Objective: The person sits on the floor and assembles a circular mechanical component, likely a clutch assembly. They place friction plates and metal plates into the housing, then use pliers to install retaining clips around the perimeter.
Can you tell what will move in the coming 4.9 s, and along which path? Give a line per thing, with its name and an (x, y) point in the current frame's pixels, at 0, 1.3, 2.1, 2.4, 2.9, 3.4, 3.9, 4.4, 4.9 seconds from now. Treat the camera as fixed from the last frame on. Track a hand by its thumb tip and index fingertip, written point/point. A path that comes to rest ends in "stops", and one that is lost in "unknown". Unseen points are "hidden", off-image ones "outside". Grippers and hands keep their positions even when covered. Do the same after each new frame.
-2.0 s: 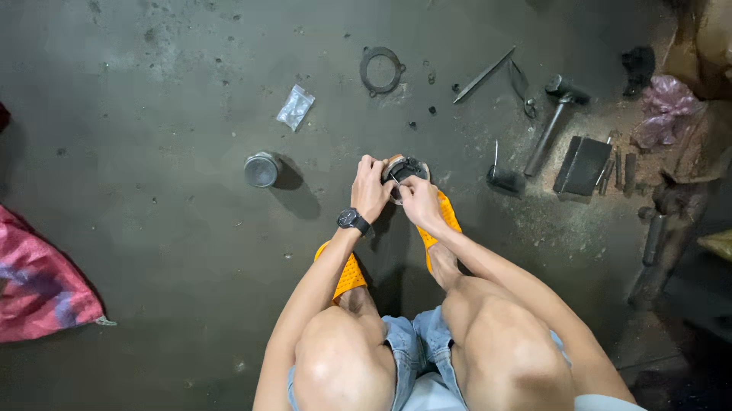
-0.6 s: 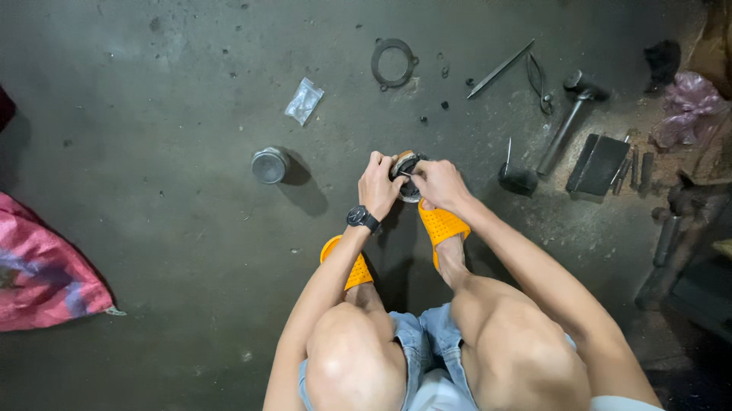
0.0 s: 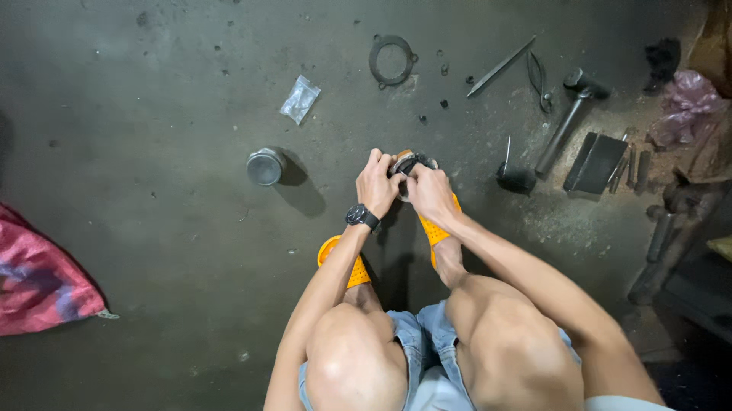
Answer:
round clutch shoe assembly: (412, 175) (414, 180) (412, 179) (413, 177) (407, 185) (413, 180) (416, 183) (412, 173) (392, 156)
dark circlip pliers: (540, 85) (540, 85) (540, 85) (540, 85) (540, 85) (540, 85) (540, 85) (538, 84) (491, 161)
thin metal hook rod: (405, 176) (432, 168) (402, 181) (405, 181) hidden hidden hidden (521, 131) (521, 131)
left hand: (404, 176)/(393, 168) (404, 195)/(391, 169) (398, 185)/(393, 163) (399, 183)/(393, 168) (397, 172)/(390, 166) (404, 178)/(392, 170) (408, 180)/(394, 173) (407, 202)/(417, 149) (410, 181)/(377, 134)
right hand: (412, 179)/(410, 180) (438, 174)/(440, 172) (410, 189)/(407, 186) (411, 187)/(408, 184) (396, 175)/(402, 181) (413, 202)/(416, 202) (503, 167)/(500, 170) (533, 100)/(546, 97) (485, 153)/(471, 156)

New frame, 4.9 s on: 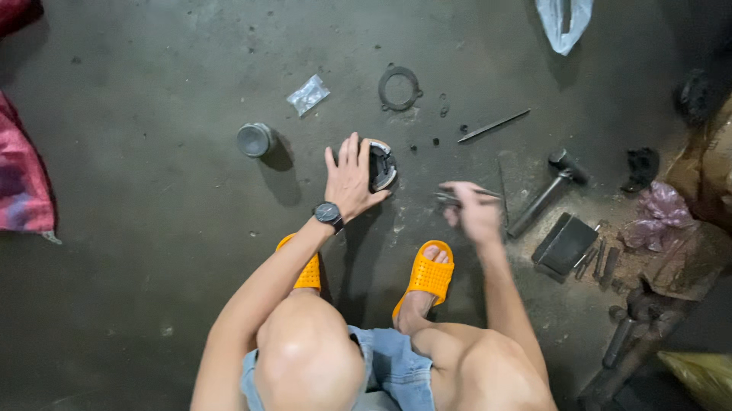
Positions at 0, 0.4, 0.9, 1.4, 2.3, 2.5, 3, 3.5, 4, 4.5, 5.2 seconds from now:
dark metal ring plate with three tabs: (398, 88) (398, 88) (398, 88) (398, 88) (398, 88) (398, 88) (398, 88) (400, 88) (425, 76) (375, 163) (372, 169)
dark circlip pliers: (463, 198) (407, 177) (415, 170) (400, 176) (416, 169) (401, 171) (444, 180) (459, 206) stops
left hand: (386, 194)/(366, 140) (379, 191)/(363, 140) (371, 181)/(386, 152) (381, 188)/(372, 136) (381, 189)/(375, 138) (382, 186)/(376, 137) (383, 191)/(371, 140) (360, 175)/(348, 153) (355, 180)/(349, 161) (354, 164)/(347, 163) (355, 167)/(344, 167)
right hand: (459, 186)/(446, 186) (396, 169)/(391, 170) (410, 158)/(406, 148) (401, 169)/(393, 165) (413, 160)/(403, 153) (391, 163)/(387, 160) (423, 167)/(444, 192) (414, 75)/(418, 67) (442, 75)/(458, 60) (392, 172)/(405, 163) (386, 173)/(401, 174)

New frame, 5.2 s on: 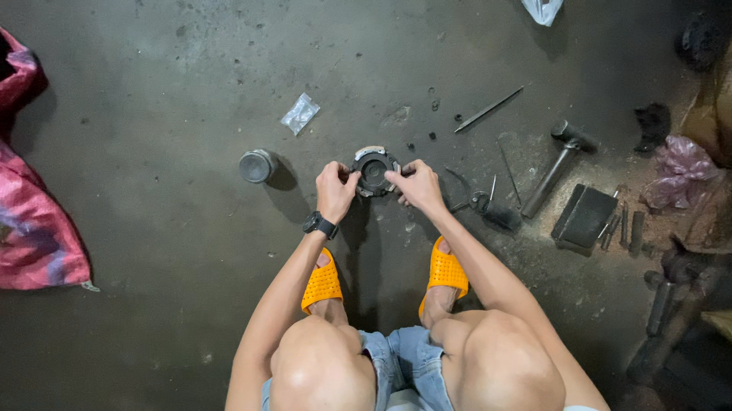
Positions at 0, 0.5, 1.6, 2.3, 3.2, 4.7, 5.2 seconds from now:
round clutch shoe assembly: (374, 172) (374, 172) (374, 172) (374, 172) (374, 172) (380, 158) (376, 149)
dark metal ring plate with three tabs: (374, 172) (376, 152) (376, 152) (376, 152) (376, 152) (378, 157) (376, 148)
dark circlip pliers: (467, 196) (467, 196) (505, 140) (369, 164) (374, 165) (399, 192) (399, 184)
small metal retaining clip: (431, 90) (431, 90) (412, 120) (351, 148) (358, 150) hidden hidden
left hand: (358, 173)/(347, 175) (353, 142)/(341, 143) (408, 128)/(411, 120) (348, 152)/(347, 149) (359, 155)/(357, 157) (379, 189)/(377, 133) (321, 185)/(320, 186)
right hand: (388, 175)/(403, 173) (417, 161)/(420, 155) (494, 140)/(491, 149) (373, 168)/(377, 187) (379, 168)/(387, 186) (395, 199)/(406, 213) (394, 186)/(403, 203)

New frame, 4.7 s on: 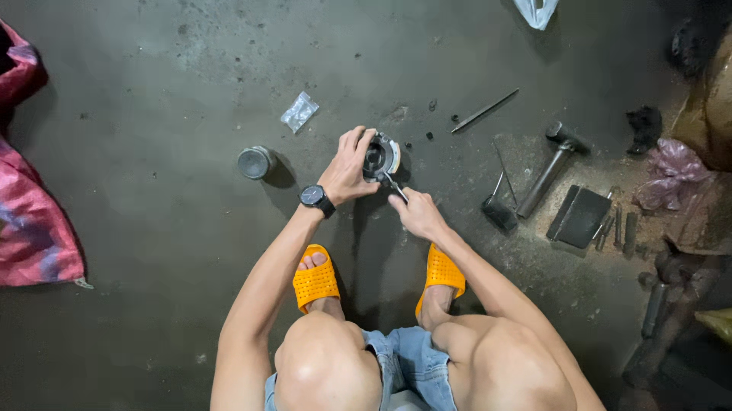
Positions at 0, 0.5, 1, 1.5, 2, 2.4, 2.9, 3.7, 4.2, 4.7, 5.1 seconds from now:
small metal retaining clip: hidden hidden hidden hidden (370, 166) (380, 170) (380, 177) (382, 218) (374, 164) (378, 165) (379, 166)
left hand: (376, 187)/(374, 131) (318, 183)/(318, 184) (341, 171)/(335, 168) (369, 200)/(372, 204) (367, 168)/(369, 162) (379, 171)/(382, 169) (381, 175)/(382, 176) (384, 248)/(387, 237) (372, 166)/(366, 167) (372, 167)/(368, 166) (382, 175)/(372, 168)
right hand: (391, 196)/(402, 211) (390, 185)/(399, 202) (390, 186)/(400, 200) (391, 188)/(401, 200) (388, 191)/(396, 199) (391, 193)/(396, 197) (394, 198)/(400, 200) (389, 193)/(399, 200) stops

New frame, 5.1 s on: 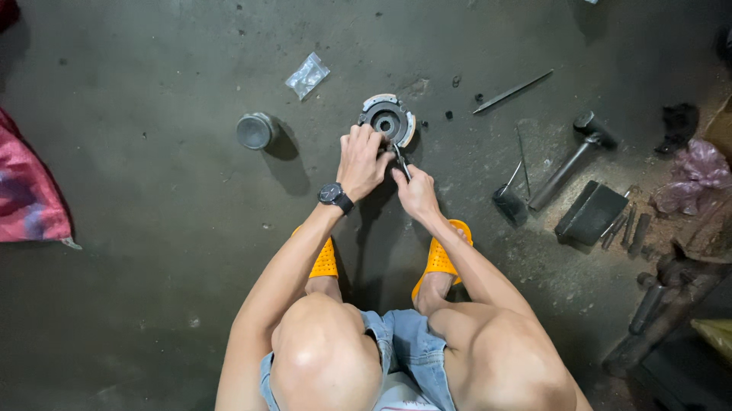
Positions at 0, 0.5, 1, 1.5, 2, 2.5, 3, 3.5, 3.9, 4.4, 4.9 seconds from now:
dark circlip pliers: (404, 166) (413, 171) (417, 159) (417, 159) (418, 160) (413, 154) (414, 160) stops
left hand: (394, 154)/(384, 146) (388, 154)/(385, 150) (378, 156)/(384, 149) stops
right hand: (396, 167)/(403, 181) (410, 185)/(413, 183) (406, 145)/(420, 149) (412, 143)/(421, 150) (409, 140)/(414, 149) (412, 140)/(424, 141) (410, 148)/(420, 155) (407, 145)/(420, 148) (407, 143)/(417, 144) (409, 150)/(414, 158) (405, 154)/(414, 169)

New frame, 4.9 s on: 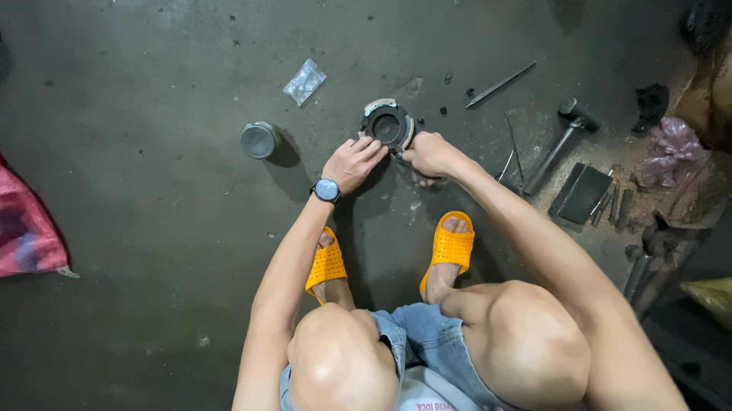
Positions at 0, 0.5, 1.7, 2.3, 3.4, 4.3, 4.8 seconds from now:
dark circlip pliers: (411, 163) (404, 147) (466, 185) (431, 168) (376, 140) (452, 164) (412, 177)
small metal retaining clip: (448, 76) (448, 76) hidden (409, 88) (363, 124) hidden hidden
left hand: (377, 157)/(383, 151) (377, 158)/(381, 155) (438, 84)/(437, 75) (410, 94)/(405, 90) (362, 129)/(361, 129) (403, 150)/(395, 94) (383, 156)/(398, 98)
right hand: (403, 155)/(412, 169) (409, 156)/(410, 160) (461, 189)/(449, 195) (431, 178)/(434, 190) (377, 146)/(392, 168) (450, 175)/(437, 180) (414, 187)/(412, 199)

